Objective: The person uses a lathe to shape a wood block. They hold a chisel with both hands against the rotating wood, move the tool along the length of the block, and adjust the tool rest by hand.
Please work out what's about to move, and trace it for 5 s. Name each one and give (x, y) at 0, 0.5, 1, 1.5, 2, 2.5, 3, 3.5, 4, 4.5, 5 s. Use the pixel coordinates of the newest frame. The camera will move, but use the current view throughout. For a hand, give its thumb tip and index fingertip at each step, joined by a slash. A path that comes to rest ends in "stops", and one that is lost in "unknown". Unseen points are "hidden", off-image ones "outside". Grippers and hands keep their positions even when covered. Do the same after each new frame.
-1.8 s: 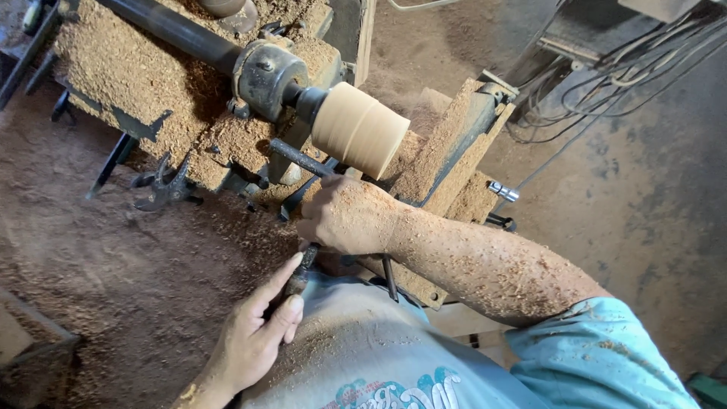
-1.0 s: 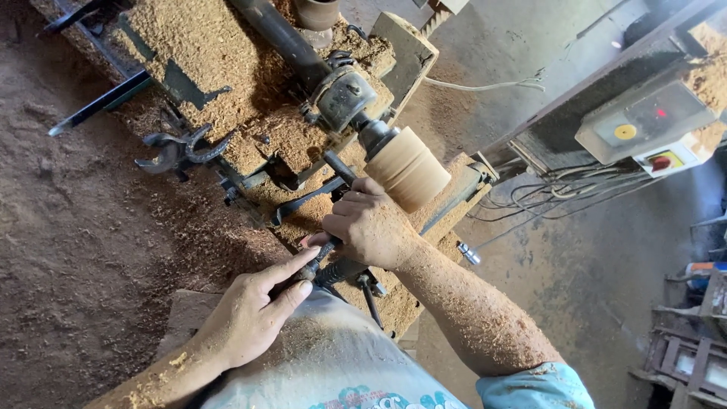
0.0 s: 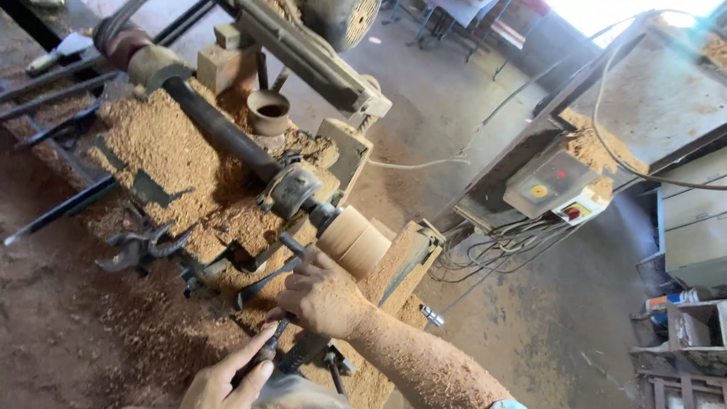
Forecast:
left hand: (266, 358)/(275, 323) (273, 354)/(275, 322) (276, 354)/(279, 325) (283, 356)/(281, 318) (281, 356)/(280, 317) (281, 359)/(280, 320) (279, 360)/(278, 321) (275, 359)/(277, 319) (271, 360)/(274, 321) stops
right hand: (263, 321)/(292, 307) (264, 317)/(292, 303) (264, 304)/(292, 301) (273, 289)/(286, 293) (264, 301)/(286, 296) (267, 300)/(282, 294) (260, 306)/(286, 297) (260, 305)/(286, 297) (264, 300)/(290, 299) (261, 306)/(292, 299) (264, 309)/(289, 302)

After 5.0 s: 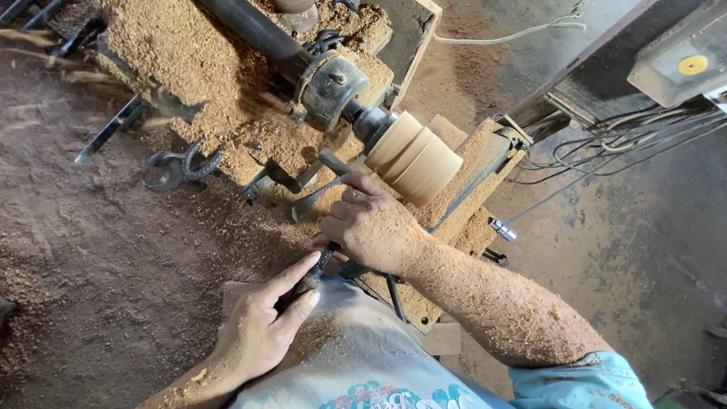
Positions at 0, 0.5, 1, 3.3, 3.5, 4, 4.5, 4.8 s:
right hand: (306, 239)/(334, 230) (311, 230)/(341, 236) (310, 236)/(337, 234) (334, 231)/(327, 207) (327, 231)/(335, 236) (325, 236)/(342, 237) (333, 235)/(337, 241) (339, 228)/(340, 233)

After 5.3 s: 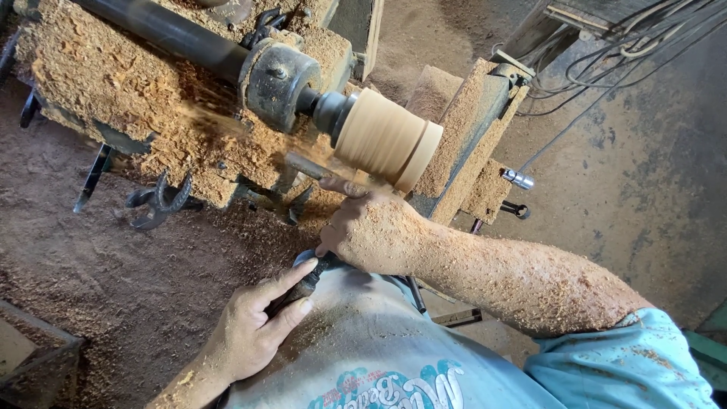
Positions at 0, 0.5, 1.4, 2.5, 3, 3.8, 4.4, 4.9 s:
dark-handled woodturning chisel: (319, 268) (320, 268) (320, 268) (324, 279) (327, 280) (333, 281) stops
left hand: (308, 306)/(313, 263) (307, 306)/(313, 263) (308, 306)/(315, 264) (318, 315)/(319, 273) (323, 320)/(320, 275) (338, 320)/(326, 271) (344, 318)/(330, 270) (346, 318)/(331, 269)
right hand: (324, 240)/(322, 246) (324, 244)/(333, 244) (324, 237)/(346, 247) (307, 250)/(336, 247) (304, 263)/(334, 244) (309, 266)/(331, 245) (301, 261)/(337, 246) (307, 263)/(337, 245)

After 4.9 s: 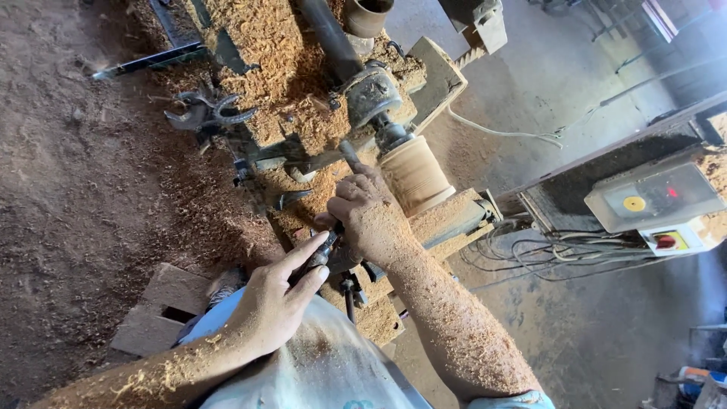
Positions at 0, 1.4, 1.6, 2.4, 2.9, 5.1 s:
dark-handled woodturning chisel: (327, 244) (326, 241) (326, 242) (320, 257) (324, 253) (326, 254)
left hand: (322, 272)/(328, 232) (318, 269)/(326, 231) (315, 272)/(326, 232) (302, 281)/(321, 249) (309, 277)/(325, 246) (310, 277)/(324, 245)
right hand: (314, 217)/(341, 220) (309, 212)/(337, 218) (310, 217)/(340, 221) (315, 232)/(341, 237) (323, 230)/(333, 232) (332, 226)/(351, 234)

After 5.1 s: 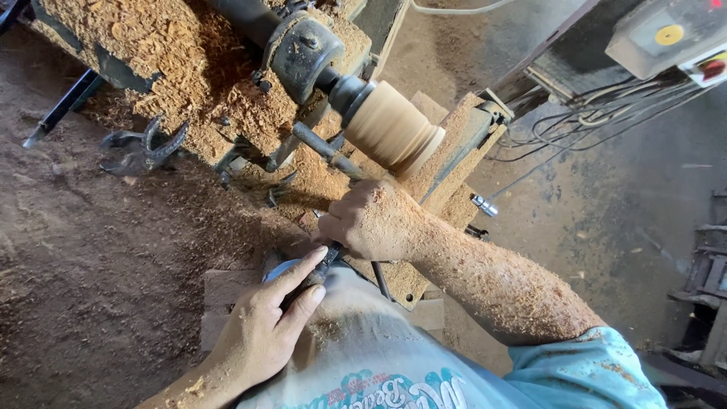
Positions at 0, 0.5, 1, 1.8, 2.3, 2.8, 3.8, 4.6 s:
right hand: (323, 225)/(346, 224) (303, 238)/(336, 233) (322, 235)/(312, 230) (311, 230)/(327, 226) (311, 235)/(320, 229) (377, 193)/(384, 216) (310, 234)/(335, 232) (312, 237)/(341, 234)

